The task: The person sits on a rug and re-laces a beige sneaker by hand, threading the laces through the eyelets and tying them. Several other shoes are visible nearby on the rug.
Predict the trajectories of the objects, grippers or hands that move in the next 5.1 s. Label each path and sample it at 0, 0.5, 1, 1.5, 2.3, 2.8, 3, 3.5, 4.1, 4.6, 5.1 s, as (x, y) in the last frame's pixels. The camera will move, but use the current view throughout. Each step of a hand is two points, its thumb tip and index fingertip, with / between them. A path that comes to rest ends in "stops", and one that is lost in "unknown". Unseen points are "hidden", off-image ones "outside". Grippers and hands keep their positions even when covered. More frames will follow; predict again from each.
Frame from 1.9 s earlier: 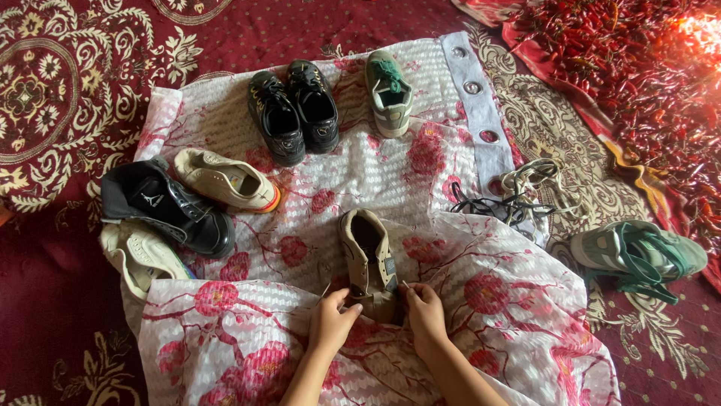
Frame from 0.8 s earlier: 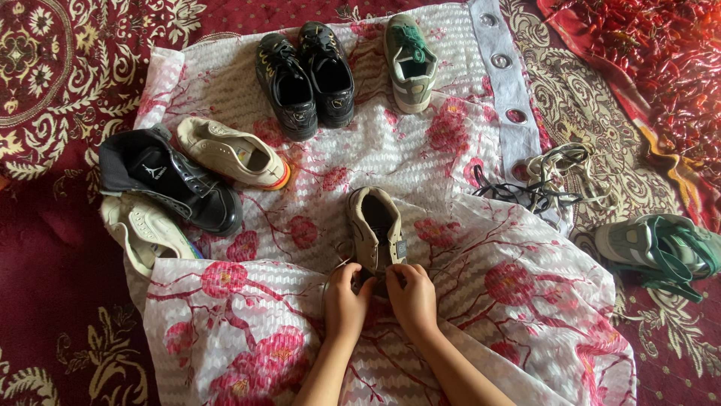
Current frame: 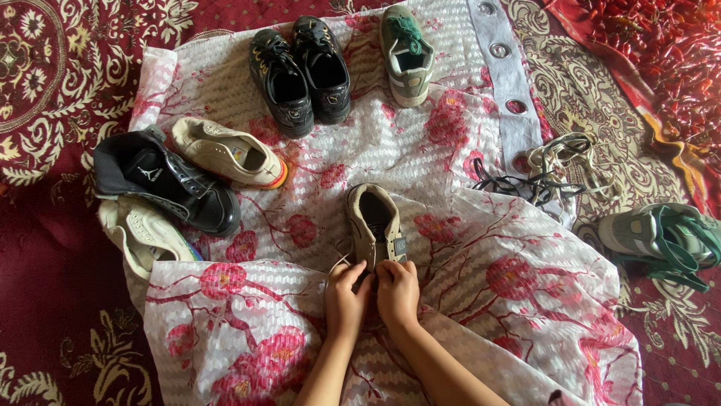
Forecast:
beige sneaker: (376, 232) (376, 232) (372, 234) (374, 254) (374, 254) (374, 254) (374, 254) (374, 254) (365, 247) (367, 245) (369, 240)
beige shoelace: (342, 259) (341, 260) (363, 263) (329, 258) (373, 313) (385, 318) (372, 303) (335, 297) (341, 276) (271, 265) (268, 268)
left hand: (369, 276)/(361, 262) (364, 272)/(359, 265) (359, 266)/(356, 265) (343, 278)/(339, 271) (345, 313)/(335, 299) (324, 295)/(331, 301) (327, 303)/(331, 304) (334, 316)/(342, 307) (355, 301)/(350, 286) (352, 297)/(357, 281) (348, 295)/(357, 298)
right hand: (382, 268)/(380, 266) (377, 264)/(375, 265) (372, 278)/(372, 265) (360, 278)/(362, 269) outside/(442, 393) (560, 304)/(547, 314) (530, 294)/(519, 299) (385, 281)/(370, 256) (384, 286)/(381, 276) (371, 285)/(375, 283) (385, 286)/(387, 271)

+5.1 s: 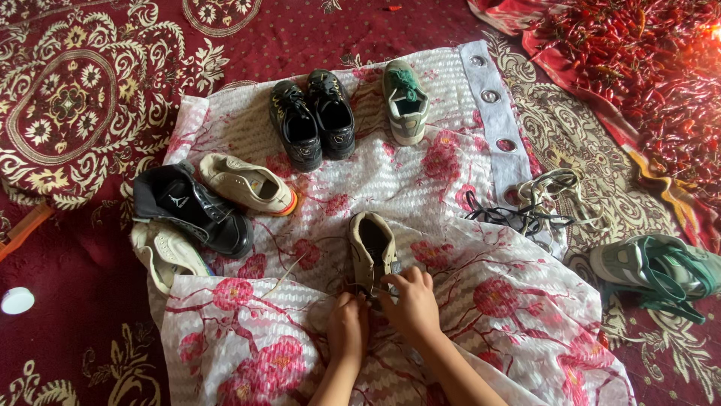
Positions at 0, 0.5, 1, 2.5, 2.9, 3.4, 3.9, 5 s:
beige sneaker: (373, 256) (377, 261) (377, 259) (376, 258) (379, 258) (383, 263) (384, 267) (380, 254)
beige shoelace: (284, 276) (385, 294) (382, 291) (381, 294) (381, 293) (389, 294) (391, 295) (382, 273)
left hand: (353, 305)/(361, 309) (361, 304)/(364, 302) (369, 300)/(364, 309) (366, 302)/(365, 303) (373, 303)/(369, 304) (369, 302)/(365, 306) (364, 291)/(362, 287) (369, 296)/(366, 290)
right hand: (386, 295)/(388, 282) (420, 282)/(427, 278) (410, 285)/(408, 281) (393, 284)/(390, 274) (404, 290)/(399, 282) (425, 268)/(422, 269) (428, 277)/(421, 270) (385, 289)/(382, 282)

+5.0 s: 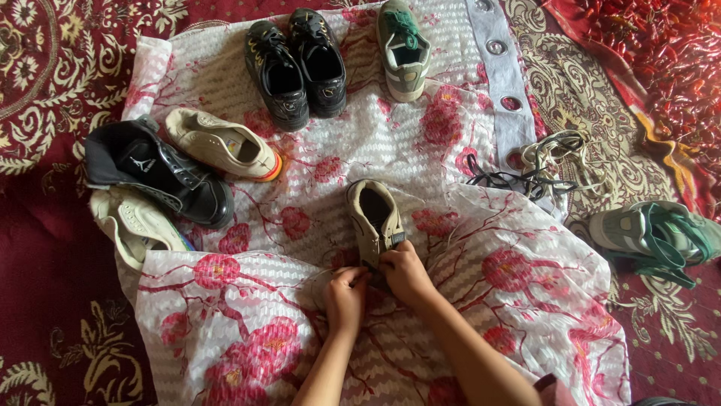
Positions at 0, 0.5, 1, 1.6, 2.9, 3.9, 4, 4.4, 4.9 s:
beige sneaker: (376, 228) (377, 226) (378, 227) (375, 231) (383, 264) (374, 255) (375, 256) (378, 262) (387, 266)
beige shoelace: (380, 248) (379, 245) (382, 246) (378, 248) (321, 303) (321, 292) (321, 293) (317, 307) (355, 299)
left hand: (366, 273)/(363, 267) (366, 276)/(366, 269) (366, 278)/(364, 271) (368, 275)/(363, 270) (347, 301)/(346, 278) (261, 252)/(280, 253) (269, 252)/(287, 254) (301, 285)/(278, 255) (332, 302)/(328, 283)
right hand: (382, 264)/(379, 258) (385, 264)/(384, 256) (381, 265)/(380, 266) (381, 264)/(379, 261) (320, 319)/(312, 305) (377, 327)/(380, 307) (379, 328)/(379, 309) (376, 330)/(378, 304) (337, 353)/(335, 353)

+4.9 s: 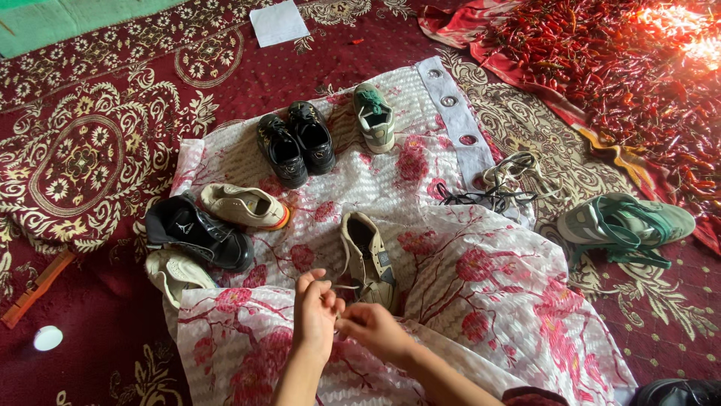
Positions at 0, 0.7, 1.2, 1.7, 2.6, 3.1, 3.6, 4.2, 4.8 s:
beige sneaker: (368, 259) (368, 259) (368, 259) (368, 259) (368, 259) (373, 243) stops
beige shoelace: (347, 282) (382, 272) (378, 261) (369, 271) (359, 269) (346, 254) (343, 260) (376, 278) (343, 268)
left hand: (328, 283)/(326, 273) (327, 302)/(327, 283) (341, 293)/(341, 290) (383, 291)/(382, 290) (352, 272)/(352, 269) (375, 275)/(376, 275) (378, 281)/(375, 278) (378, 282)/(380, 281) (383, 277)/(383, 275)
right hand: (336, 325)/(336, 327) (488, 228)/(479, 228) (490, 222)/(489, 219) (375, 302)/(372, 309) (379, 281)/(376, 277) (396, 277)/(395, 273) (392, 280)/(393, 274) (389, 283)/(392, 277) (392, 280)/(397, 279)

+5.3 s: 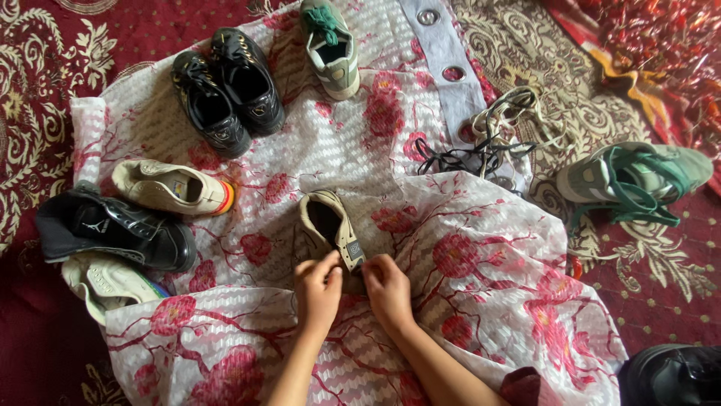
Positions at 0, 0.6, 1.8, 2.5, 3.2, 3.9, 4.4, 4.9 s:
beige sneaker: (333, 235) (331, 255) (331, 255) (331, 255) (331, 255) (331, 255) (333, 232) (335, 233)
beige shoelace: (340, 259) (421, 300) (334, 284) (286, 315) outside (324, 275) (330, 257) (336, 257)
left hand: (339, 270)/(337, 255) (306, 308)/(296, 284) (302, 290)/(300, 303) (231, 286)/(239, 284) (117, 341)/(132, 305) (333, 285)/(324, 285) (330, 270)/(323, 267) (327, 272)/(330, 268)
right hand: (367, 268)/(367, 267) (648, 236)/(660, 241) (393, 252)/(384, 254) (443, 234)/(426, 231) (609, 297)/(578, 259) (353, 293)/(355, 286) (349, 268)/(350, 260) (340, 270)/(341, 266)

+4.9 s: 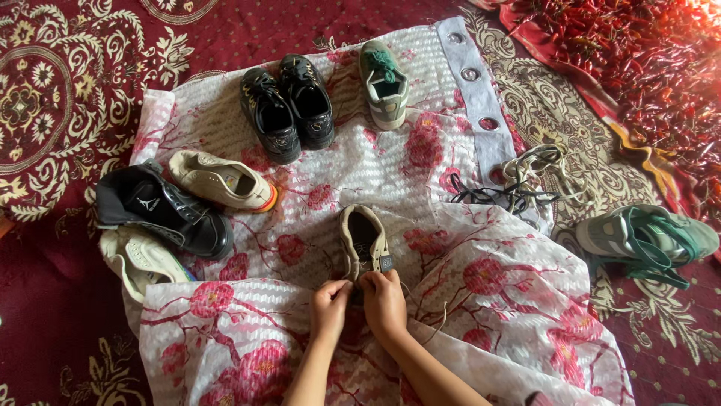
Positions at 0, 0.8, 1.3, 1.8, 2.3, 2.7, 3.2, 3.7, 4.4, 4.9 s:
beige sneaker: (365, 247) (356, 285) stops
beige shoelace: (360, 271) (350, 295) (343, 316) (346, 308) (357, 307) (340, 303) (313, 332) (314, 353) (315, 284) (354, 302)
left hand: (349, 284)/(350, 282) (324, 317)/(320, 311) (334, 327)/(340, 315) (359, 325)/(356, 346) (322, 298)/(309, 270) (286, 249)/(292, 248) (236, 279)/(261, 259) (247, 337)/(267, 310) (333, 306)/(338, 279) (335, 281)/(336, 268)
right hand: (365, 282)/(366, 279) (343, 319)/(339, 303) (347, 354)/(338, 354) (406, 305)/(396, 299) (424, 294)/(415, 288) (426, 290)/(418, 284) (354, 383)/(340, 329) (361, 274)/(350, 257) (355, 356)/(340, 332) (424, 314)/(422, 316)

